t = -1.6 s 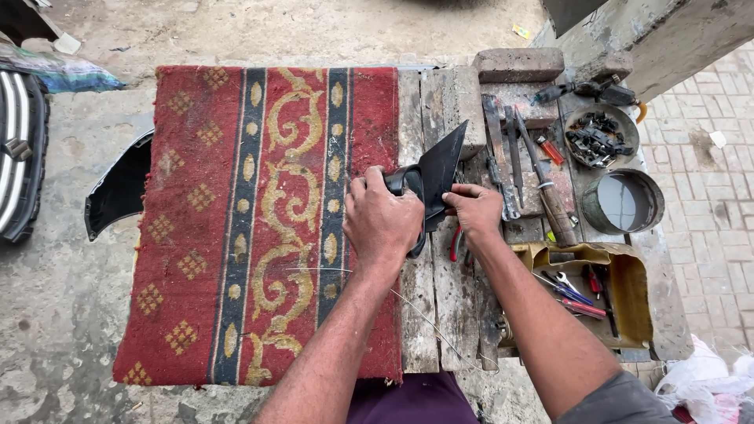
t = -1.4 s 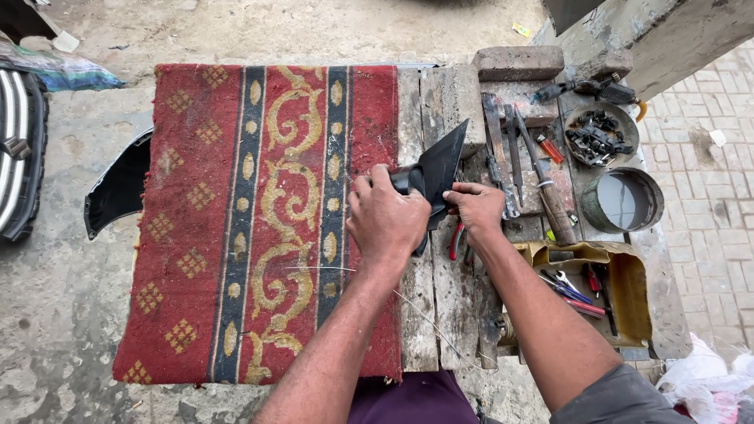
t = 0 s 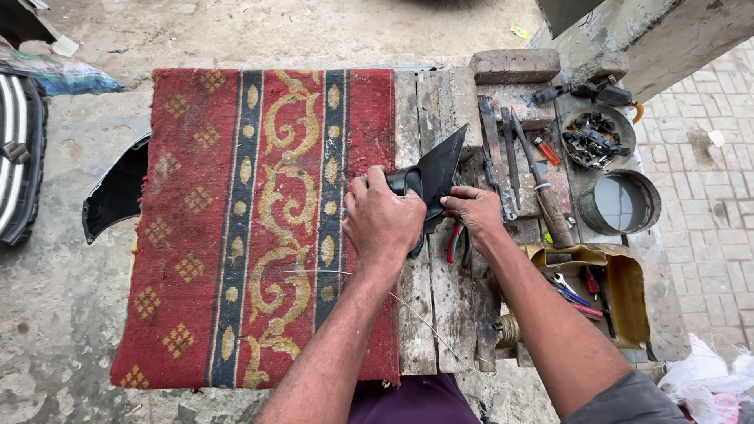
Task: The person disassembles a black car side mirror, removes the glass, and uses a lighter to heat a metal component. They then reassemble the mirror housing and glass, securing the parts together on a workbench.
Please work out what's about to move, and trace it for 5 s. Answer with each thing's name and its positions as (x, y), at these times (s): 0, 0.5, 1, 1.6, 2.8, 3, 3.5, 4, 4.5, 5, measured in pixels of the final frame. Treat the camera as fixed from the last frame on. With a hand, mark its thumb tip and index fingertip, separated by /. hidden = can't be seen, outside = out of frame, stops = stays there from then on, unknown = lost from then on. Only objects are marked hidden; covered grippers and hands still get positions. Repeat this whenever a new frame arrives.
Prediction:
black car side mirror: (416, 194) (419, 193) (423, 194) (420, 200) (313, 191) (308, 189) (323, 201) (299, 195) (317, 224) (341, 218)
grey triangular mirror mounting bracket: hidden hidden hidden hidden (406, 220) (406, 220) (406, 220) (437, 177) (430, 184) (430, 184)
left hand: (409, 197)/(384, 175) (414, 197)/(388, 175) (419, 198)/(393, 175) (408, 202)/(387, 178) (273, 180)/(253, 153) (268, 189)/(245, 162) (286, 193)/(267, 168) (264, 190)/(242, 165) (294, 217)/(275, 191) (320, 209)/(308, 186)
right hand: (441, 202)/(448, 190) (440, 200)/(449, 191) (447, 203)/(450, 192) (441, 198)/(450, 192) (424, 244)/(420, 240) (424, 238)/(435, 237) (411, 209)/(415, 185) (448, 195)/(452, 187) (375, 228)/(373, 219) (408, 224)/(408, 221)

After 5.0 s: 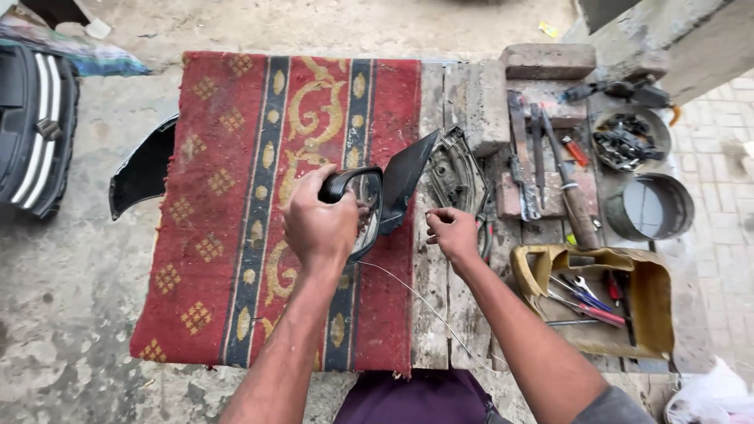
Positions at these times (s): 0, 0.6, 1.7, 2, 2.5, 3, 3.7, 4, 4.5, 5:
black car side mirror: (366, 205) (376, 198) (386, 193) (386, 193) (384, 192) (384, 192) (386, 192) (389, 189) stops
left hand: (346, 194)/(336, 171) (358, 186)/(348, 162) (377, 196)/(359, 167) (377, 195)/(360, 168) (376, 194)/(358, 167) (376, 194)/(358, 169) (379, 193)/(361, 166) (376, 188)/(361, 162) (381, 181)/(365, 157) (378, 179)/(364, 157)
right hand: (429, 217)/(429, 214) (425, 214)/(426, 210) (409, 199)/(420, 197) (410, 202)/(418, 197) (409, 206)/(418, 198) (406, 201)/(415, 202) (403, 208)/(416, 203) (428, 199)/(443, 205) (562, 219)/(577, 212) (558, 226)/(583, 218)

